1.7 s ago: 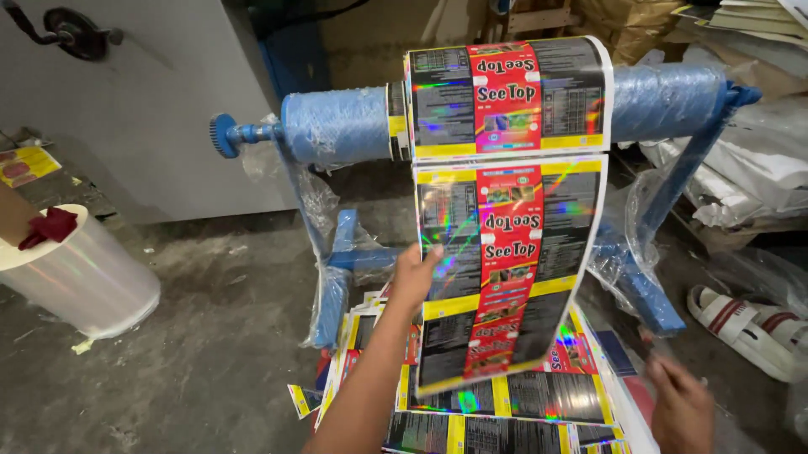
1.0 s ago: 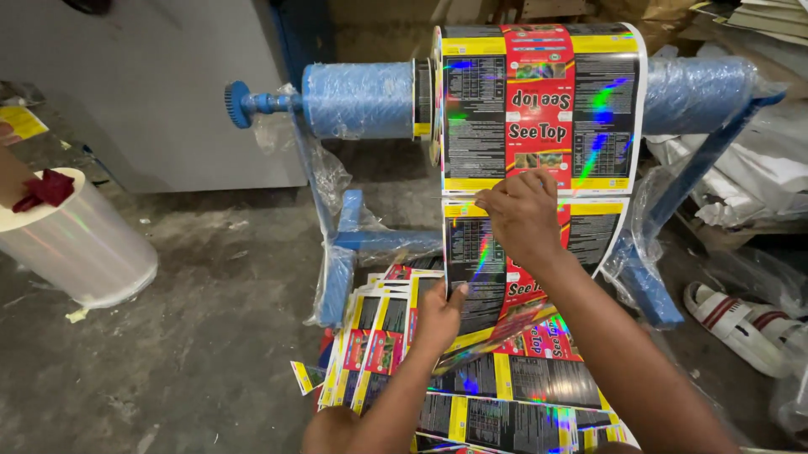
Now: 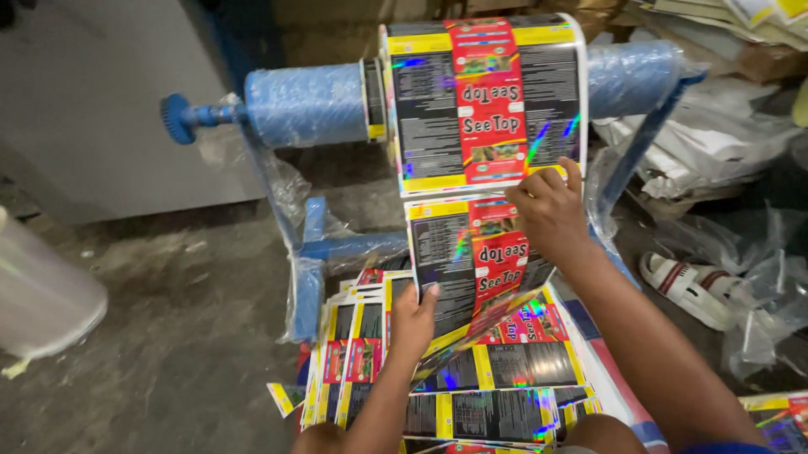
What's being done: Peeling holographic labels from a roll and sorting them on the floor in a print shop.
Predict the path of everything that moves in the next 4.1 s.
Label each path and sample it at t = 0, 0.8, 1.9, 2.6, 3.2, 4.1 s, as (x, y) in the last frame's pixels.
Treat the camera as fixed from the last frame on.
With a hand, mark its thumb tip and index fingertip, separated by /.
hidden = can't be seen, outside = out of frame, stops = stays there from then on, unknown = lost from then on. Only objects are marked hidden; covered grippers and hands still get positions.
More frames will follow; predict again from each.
roll of holographic labels: (486, 101) (486, 101) (481, 82) (480, 62) (481, 109) (481, 109)
small metal blade: (502, 193) hidden (581, 162) (586, 342) (487, 232) hidden
holographic label sheet: (486, 284) (495, 279) (365, 343) stops
holographic label sheet: hidden hidden (491, 150) (499, 238) (485, 292) (487, 322)
left hand: (438, 287)/(440, 287) (439, 293)/(444, 293) (379, 366)/(386, 358) (411, 162)/(418, 165) (434, 269)/(436, 261) (439, 294)/(441, 294)
right hand: (523, 200)/(511, 197) (621, 190)/(609, 187) (594, 180)/(586, 180) (595, 351)/(591, 346) (504, 242)/(503, 238) (445, 222)/(440, 221)

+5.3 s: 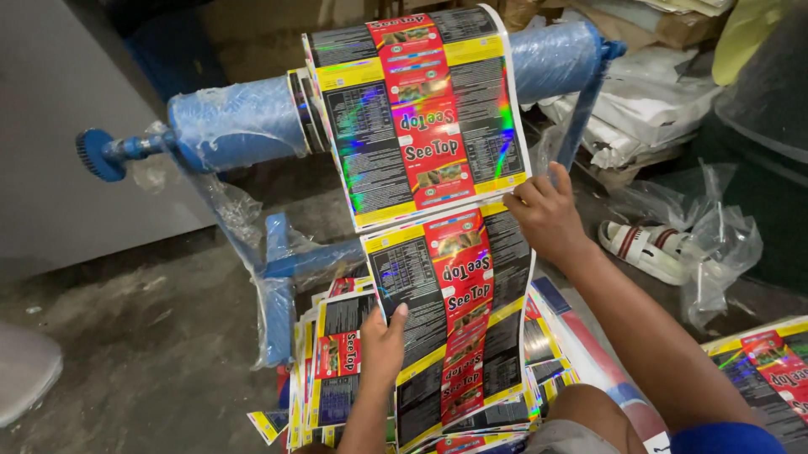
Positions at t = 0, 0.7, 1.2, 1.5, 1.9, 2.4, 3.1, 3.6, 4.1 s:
roll of holographic labels: (414, 107) (414, 107) (414, 107) (428, 85) (418, 64) (423, 68) (419, 112) stops
small metal blade: hidden hidden (509, 140) (514, 151) (533, 193) (553, 310) (412, 218) hidden hidden
holographic label sheet: (461, 322) (465, 326) (433, 345) stops
holographic label sheet: hidden hidden hidden (439, 162) (441, 162) (459, 242) (443, 279) (450, 307) (449, 306)
left hand: (405, 306)/(408, 301) (398, 314)/(402, 304) (345, 396)/(343, 385) unknown
right hand: (522, 206)/(510, 200) (569, 196)/(561, 191) (526, 158)/(526, 158) (525, 164)/(520, 163) (541, 205)/(535, 206) (562, 317)/(558, 314) (430, 221)/(424, 219) (396, 213)/(383, 219) (445, 210)/(433, 210)

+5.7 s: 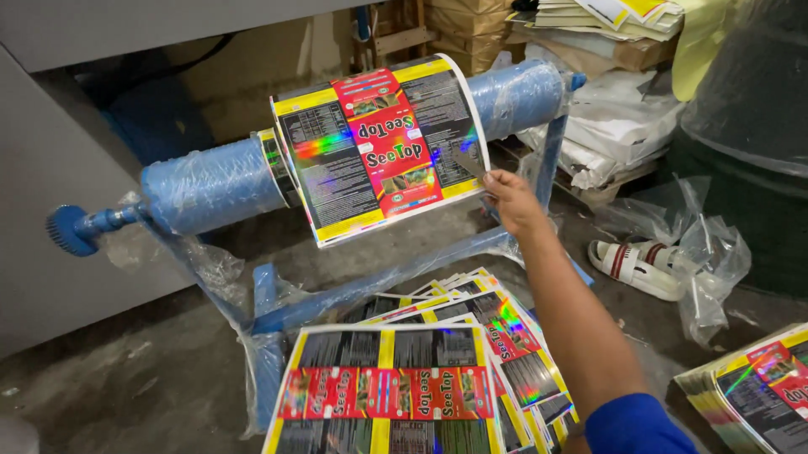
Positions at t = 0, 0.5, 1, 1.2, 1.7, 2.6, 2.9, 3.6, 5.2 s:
roll of holographic labels: (379, 139) (360, 133) (367, 119) (366, 113) (357, 142) (346, 163) (346, 163) (346, 163) (363, 139)
small metal blade: (468, 164) (491, 230) (514, 300) (526, 315) (550, 346) hidden hidden hidden (481, 189)
holographic label sheet: (398, 177) (382, 182) (400, 214) (422, 261) (411, 330) (391, 388) (394, 387) (406, 373) (367, 404)
right hand: (487, 175)/(483, 177) (492, 210)/(489, 210) (538, 315)/(532, 314) (559, 352)/(546, 347) (566, 354)/(561, 346) (347, 278)/(337, 283) (355, 276)/(343, 280) (476, 236)/(463, 236) (491, 206)/(485, 207)

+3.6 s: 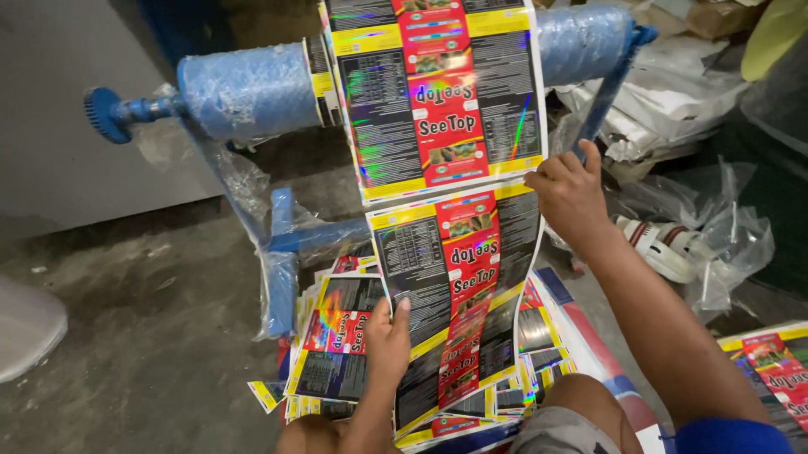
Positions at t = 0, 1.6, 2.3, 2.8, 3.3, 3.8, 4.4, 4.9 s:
roll of holographic labels: (432, 82) (440, 60) (428, 39) (434, 57) (428, 88) stops
small metal blade: hidden (549, 137) (565, 272) (551, 247) hidden hidden hidden hidden
holographic label sheet: (465, 303) (409, 327) (411, 365) stops
holographic label sheet: hidden (461, 133) (463, 192) (453, 243) (423, 298) (403, 319) (412, 319) (448, 310)
left hand: (406, 301)/(412, 300) (372, 346)/(381, 346) (369, 150)/(378, 145) (391, 222)/(393, 214) (403, 276)/(405, 269) (407, 296)/(410, 287) (405, 307)/(409, 298) (405, 306)/(410, 303)
right hand: (543, 183)/(530, 182) (555, 157)/(549, 157) (565, 290)/(559, 287) (566, 265)/(565, 256) (415, 183)/(405, 181) (411, 189)/(400, 193) (504, 189)/(491, 185) (563, 173)/(551, 170)

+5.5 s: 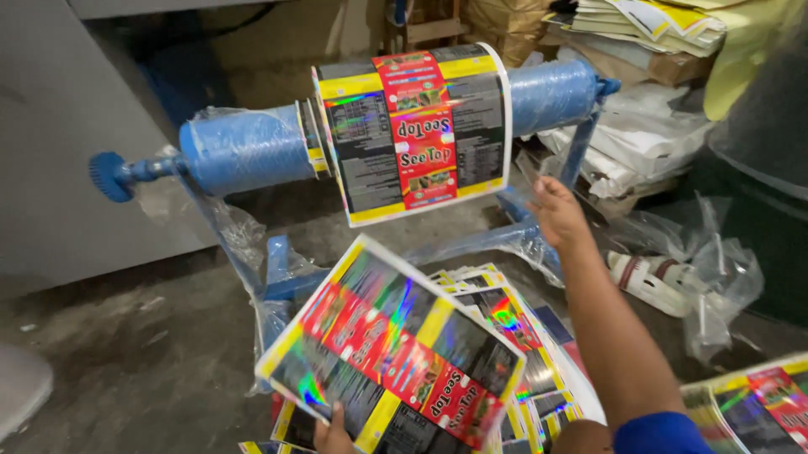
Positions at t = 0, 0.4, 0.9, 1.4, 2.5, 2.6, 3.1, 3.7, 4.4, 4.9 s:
roll of holographic labels: (412, 129) (415, 116) (408, 119) (404, 93) (400, 130) (400, 130) (400, 130) (400, 130) (413, 109) (410, 96)
small metal blade: (528, 173) (508, 175) (532, 240) (549, 346) hidden hidden hidden hidden (511, 158) (530, 212)
holographic label sheet: (398, 359) (319, 383) (319, 383) (319, 383) (319, 383) (319, 383) (319, 383) (319, 383) hidden hidden
holographic label sheet: hidden (428, 163) (430, 199) (438, 244) (411, 362) (410, 361) (416, 351) (437, 341) (363, 379) (321, 400)
holographic label sheet: hidden hidden hidden hidden hidden hidden hidden hidden (426, 156) (429, 184)
right hand: (541, 185)/(540, 182) (512, 189)/(507, 190) (535, 256)/(530, 258) (561, 338)/(553, 334) (379, 215)/(365, 217) (382, 217)/(367, 218) (458, 211)/(443, 209) (550, 193)/(539, 193) (517, 176)/(511, 173) (533, 230)/(523, 230)

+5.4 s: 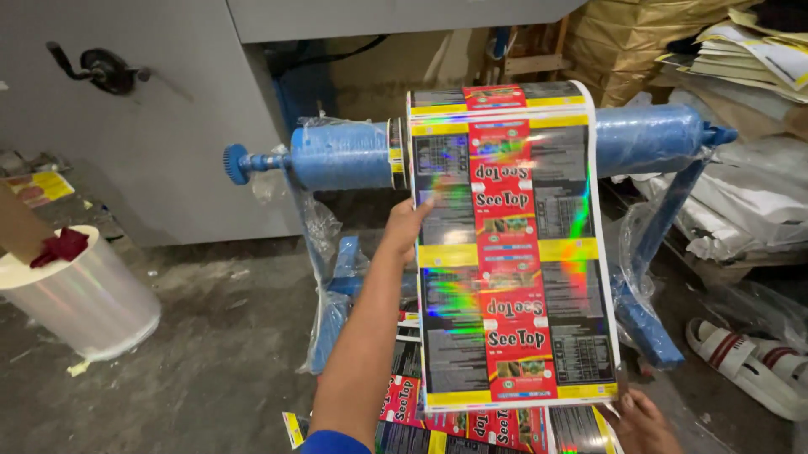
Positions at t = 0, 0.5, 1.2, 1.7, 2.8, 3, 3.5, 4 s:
roll of holographic labels: (499, 120) (499, 138) (495, 164) (495, 164) (495, 164) (495, 164) (495, 164) (510, 147)
small metal blade: (619, 385) (607, 337) hidden hidden hidden hidden (609, 211) (608, 223)
holographic label sheet: (511, 262) (508, 323) (502, 381) (506, 387) (505, 387) (506, 388) (441, 392) (444, 400)
left hand: (432, 202)/(441, 203) (438, 278)/(442, 276) (443, 349)/(447, 345) (446, 358)/(448, 358) (446, 367)/(453, 365) (445, 372)/(451, 368) (375, 400)/(370, 390) (409, 411)/(403, 406)
right hand: (630, 396)/(621, 388) (608, 364)/(604, 350) (463, 262)/(438, 250) (454, 278)/(437, 263) (595, 275)/(579, 259) (623, 276)/(603, 262) (608, 234)/(606, 227) (612, 239)/(606, 238)

